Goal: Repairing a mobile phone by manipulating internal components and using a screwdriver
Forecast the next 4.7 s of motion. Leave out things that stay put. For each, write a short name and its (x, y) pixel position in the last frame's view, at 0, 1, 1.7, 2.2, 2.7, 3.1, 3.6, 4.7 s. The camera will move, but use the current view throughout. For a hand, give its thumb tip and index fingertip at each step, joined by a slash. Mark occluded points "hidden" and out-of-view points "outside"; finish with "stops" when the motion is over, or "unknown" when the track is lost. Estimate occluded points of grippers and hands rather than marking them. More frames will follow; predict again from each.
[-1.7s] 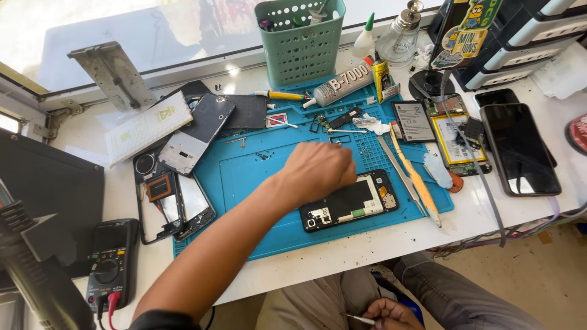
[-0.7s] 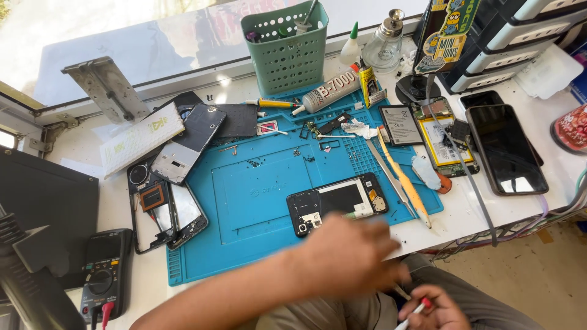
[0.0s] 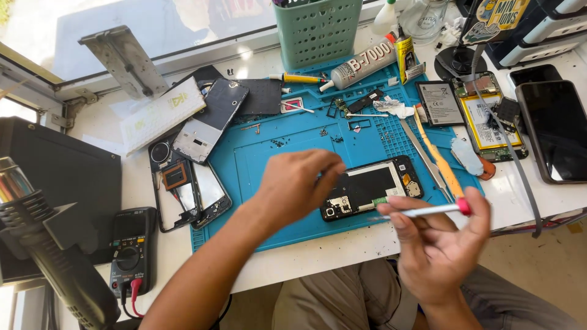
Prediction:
silver precision screwdriver with red cap: (424, 212) (346, 203) (340, 211) (340, 207) (339, 202) (342, 203) (346, 203) (352, 202)
left hand: (345, 170)/(343, 172) (328, 174)/(311, 180) (326, 176)/(310, 183) (317, 210)/(315, 207) (318, 215)/(321, 213) (319, 218)/(316, 213) (319, 217)/(319, 218) (313, 216)/(326, 213)
right hand: (396, 218)/(460, 188) (337, 212)/(354, 183) (329, 221)/(338, 202) (332, 219)/(343, 190) (328, 212)/(340, 187) (337, 215)/(349, 187) (334, 214)/(356, 183) (348, 215)/(366, 181)

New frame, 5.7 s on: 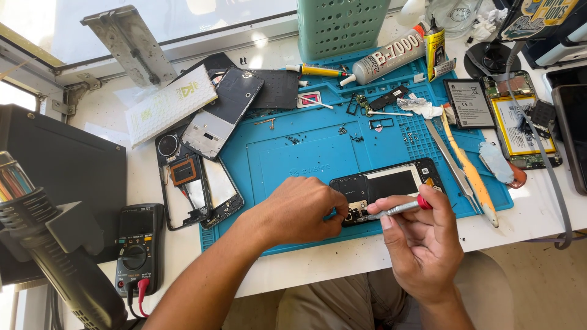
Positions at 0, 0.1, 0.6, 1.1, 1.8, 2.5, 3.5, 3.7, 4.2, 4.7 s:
silver precision screwdriver with red cap: (397, 209) (393, 211) (375, 232) (374, 231) (369, 216) (381, 221) (390, 235) (390, 237) (420, 248) (468, 295)
left hand: (330, 217)/(333, 224) (331, 216)/(332, 223) (344, 178)/(349, 175) (399, 140)/(387, 156) (360, 194)/(357, 199) (352, 226)/(350, 225) (350, 226)/(351, 227) (350, 226)/(352, 226) (352, 223)/(349, 228) (329, 221)/(337, 232)
right hand: (389, 221)/(420, 185) (385, 222)/(413, 189) (362, 232)/(383, 228) (360, 235)/(386, 226) (361, 233)/(378, 216) (371, 226)/(391, 204) (378, 242)/(406, 228) (376, 242)/(409, 233) (404, 252)/(465, 244) (455, 303)/(524, 289)

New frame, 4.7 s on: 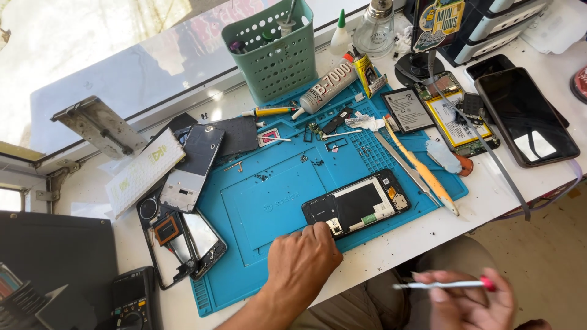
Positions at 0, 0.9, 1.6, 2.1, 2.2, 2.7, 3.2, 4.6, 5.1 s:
silver precision screwdriver with red cap: (447, 285) (506, 290) (502, 289) (502, 290) (502, 290) (500, 289) (499, 288) (465, 269) (346, 218)
left hand: (308, 244)/(317, 253) (361, 150)/(345, 157) (353, 134)/(347, 148) (366, 143)/(350, 144) (369, 132)/(348, 145) (319, 156)/(303, 166) (295, 151)/(293, 162) (295, 199)/(303, 194) (294, 202)/(301, 197)
right hand: (437, 296)/(492, 268) (502, 290)/(536, 278) (501, 288)/(533, 276) (502, 287)/(533, 276) (503, 287)/(534, 276) (499, 288)/(528, 274) (500, 286)/(530, 273) (454, 269)/(490, 253) (341, 225)/(360, 200)

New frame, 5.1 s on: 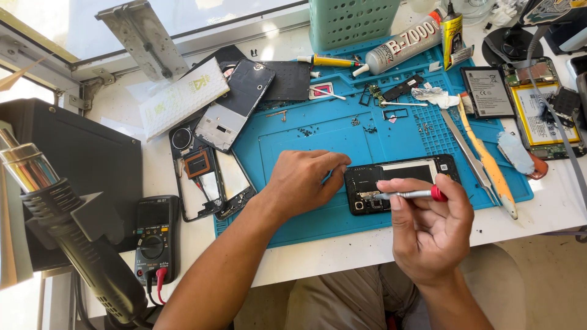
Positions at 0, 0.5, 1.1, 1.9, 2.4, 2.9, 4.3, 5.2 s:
silver precision screwdriver with red cap: (409, 194) (390, 193) (374, 192) (387, 185) (395, 179) (397, 183) (497, 142) (494, 135)
left hand: (342, 166)/(349, 163) (344, 169)/(351, 167) (352, 187)/(354, 190) (356, 190)/(365, 186) (356, 192)/(369, 193) (355, 194)/(369, 194) (366, 187)/(365, 181) (435, 134)/(435, 132)
right hand: (398, 201)/(436, 178) (380, 198)/(392, 177) (362, 196)/(373, 173) (370, 196)/(389, 167) (381, 196)/(402, 156) (387, 198)/(408, 163) (478, 149)/(522, 118) (481, 145)/(519, 107)

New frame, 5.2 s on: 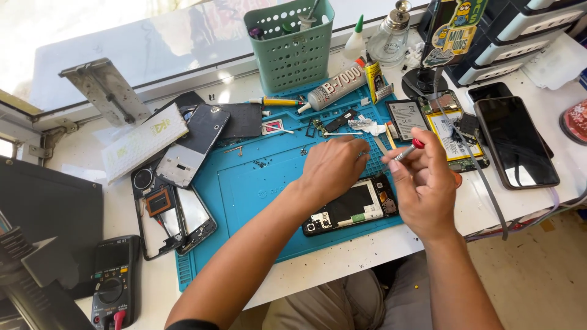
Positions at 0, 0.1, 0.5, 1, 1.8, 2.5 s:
silver precision screwdriver with red cap: (403, 155) (404, 153) (406, 154) (410, 154) (415, 163) (493, 209)
left hand: (364, 157)/(366, 155) (368, 166)/(368, 165) (376, 181)/(369, 183) stops
right hand: (395, 163)/(415, 132) (388, 165)/(416, 128) (393, 161)/(421, 128) (396, 166)/(422, 131) (407, 170)/(432, 140) (482, 215)/(554, 208)

